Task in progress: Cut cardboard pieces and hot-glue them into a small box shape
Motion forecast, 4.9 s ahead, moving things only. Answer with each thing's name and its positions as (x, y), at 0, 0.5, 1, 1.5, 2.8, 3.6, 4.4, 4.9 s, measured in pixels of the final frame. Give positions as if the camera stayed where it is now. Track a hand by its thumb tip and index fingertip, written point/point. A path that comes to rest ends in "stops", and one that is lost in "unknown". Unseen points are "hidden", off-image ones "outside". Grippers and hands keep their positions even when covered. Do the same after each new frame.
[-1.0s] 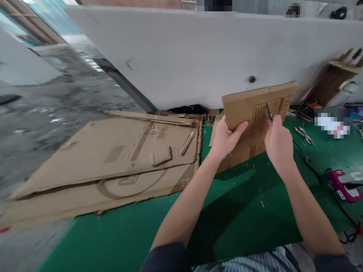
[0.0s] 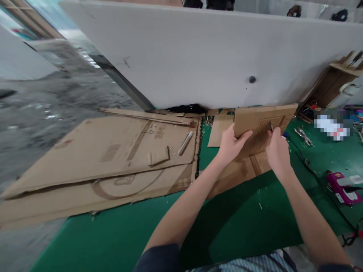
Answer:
printed cardboard panel: (260, 134) (251, 120) (253, 121) (250, 116) (246, 117) (244, 119) stops
black-handled knife: (271, 127) (265, 113) (267, 120) (266, 111) (260, 117) (258, 124) (256, 126) (256, 128)
left hand: (252, 127)/(246, 120) (241, 119)/(233, 115) (242, 121)/(234, 118) (241, 121)/(234, 115) (238, 119)/(231, 114) (237, 119)/(229, 113) stops
right hand: (269, 129)/(268, 132) (262, 120)/(262, 125) (263, 129)/(266, 136) (263, 118)/(265, 125) (257, 124)/(257, 128) (254, 133)/(258, 138) (252, 135)/(256, 139) (252, 137)/(256, 141)

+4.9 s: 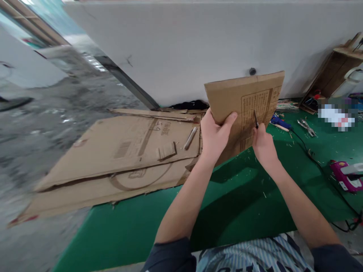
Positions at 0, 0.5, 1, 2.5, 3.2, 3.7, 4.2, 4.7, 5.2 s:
printed cardboard panel: (242, 112) (241, 112) (240, 112) (233, 112) (212, 97) (235, 116) (249, 127) (249, 125) (256, 122)
black-handled knife: (256, 121) (256, 122) (255, 124) (248, 136) (249, 136) (300, 114) (297, 121) (301, 115) (249, 125)
left hand: (235, 113)/(228, 108) (234, 113)/(227, 108) (235, 113)/(227, 108) (223, 109)/(215, 101) (196, 98)/(183, 97) unknown
right hand: (253, 130)/(257, 134) (253, 132)/(254, 136) (253, 134)/(253, 138) (249, 144)/(250, 147) (249, 144)/(249, 147) (288, 119)/(286, 117) (284, 125)/(287, 125) (296, 124)/(297, 113) (249, 136)/(250, 126)

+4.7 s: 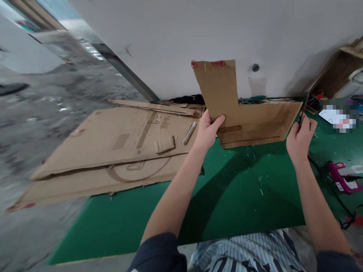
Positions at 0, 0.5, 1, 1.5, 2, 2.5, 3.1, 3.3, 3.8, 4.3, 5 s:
printed cardboard panel: (250, 122) (256, 120) (257, 121) (242, 121) (256, 114) (259, 117) (249, 127) (244, 124) (254, 121) stops
black-handled knife: (302, 116) (249, 123) (245, 123) (298, 110) hidden hidden hidden (308, 114) (237, 119) stops
left hand: (224, 117)/(220, 107) (225, 117)/(223, 107) (231, 120)/(224, 110) (206, 108)/(200, 100) (219, 121)/(222, 116) (222, 120)/(225, 118) (214, 116)/(213, 107) (214, 114)/(212, 106) (219, 117)/(215, 109) stops
right hand: (296, 124)/(298, 113) (249, 134)/(250, 124) (244, 133)/(246, 123) (285, 116)/(293, 106) (297, 118)/(289, 117) (288, 124)/(285, 122) (281, 127)/(288, 122) (301, 119)/(300, 113) (241, 135)/(240, 116) (241, 138)/(237, 118) (249, 145)/(238, 122)

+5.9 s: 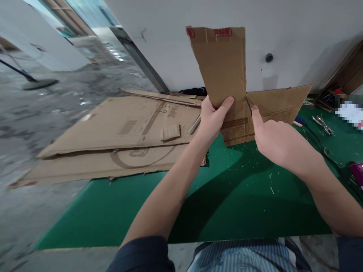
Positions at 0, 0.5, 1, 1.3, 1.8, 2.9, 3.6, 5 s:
black-handled knife: (250, 107) (250, 109) (249, 108) (249, 115) (248, 114) (248, 124) (249, 129) hidden
right hand: (270, 135)/(254, 108) (255, 127)/(250, 106) (253, 121)/(251, 108) (251, 128)/(251, 123) (248, 119)/(249, 124) (249, 133)/(252, 133) (247, 136)/(248, 138) unknown

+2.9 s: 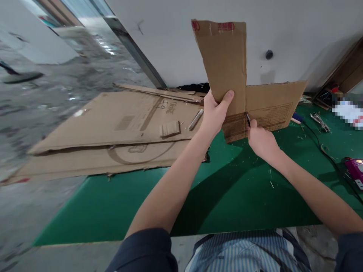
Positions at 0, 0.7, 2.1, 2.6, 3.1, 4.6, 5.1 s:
printed cardboard panel: (267, 106) (267, 107) (266, 107) (267, 108) (267, 106) (249, 121) (249, 121)
narrow cardboard strip: hidden hidden hidden hidden hidden (202, 75) (198, 104)
black-handled knife: (248, 120) (249, 126) hidden (248, 135) (248, 135) (251, 139) (252, 146)
left hand: (231, 93)/(229, 82) (231, 93)/(230, 84) (232, 93)/(230, 82) (232, 93)/(230, 84) (240, 111)/(233, 101) (213, 98)/(203, 91) (194, 107)/(190, 102)

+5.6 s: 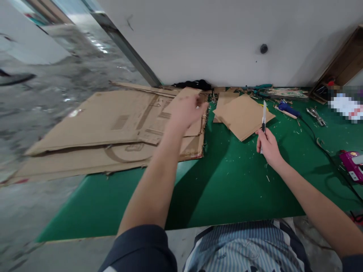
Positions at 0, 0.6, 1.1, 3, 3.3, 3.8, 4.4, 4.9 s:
printed cardboard panel: (244, 116) (239, 110) (250, 89) (241, 124) (246, 116) (255, 105) (252, 106) (253, 107)
black-handled knife: (264, 122) (279, 116) (286, 110) (288, 112) (290, 108) (294, 101) hidden hidden
right hand: (258, 131)/(256, 135) (269, 125)/(268, 126) (277, 117)/(284, 118) (273, 119)/(279, 121) (274, 117)/(278, 120) (278, 117)/(275, 116) (270, 125)/(268, 120) (271, 125)/(266, 119)

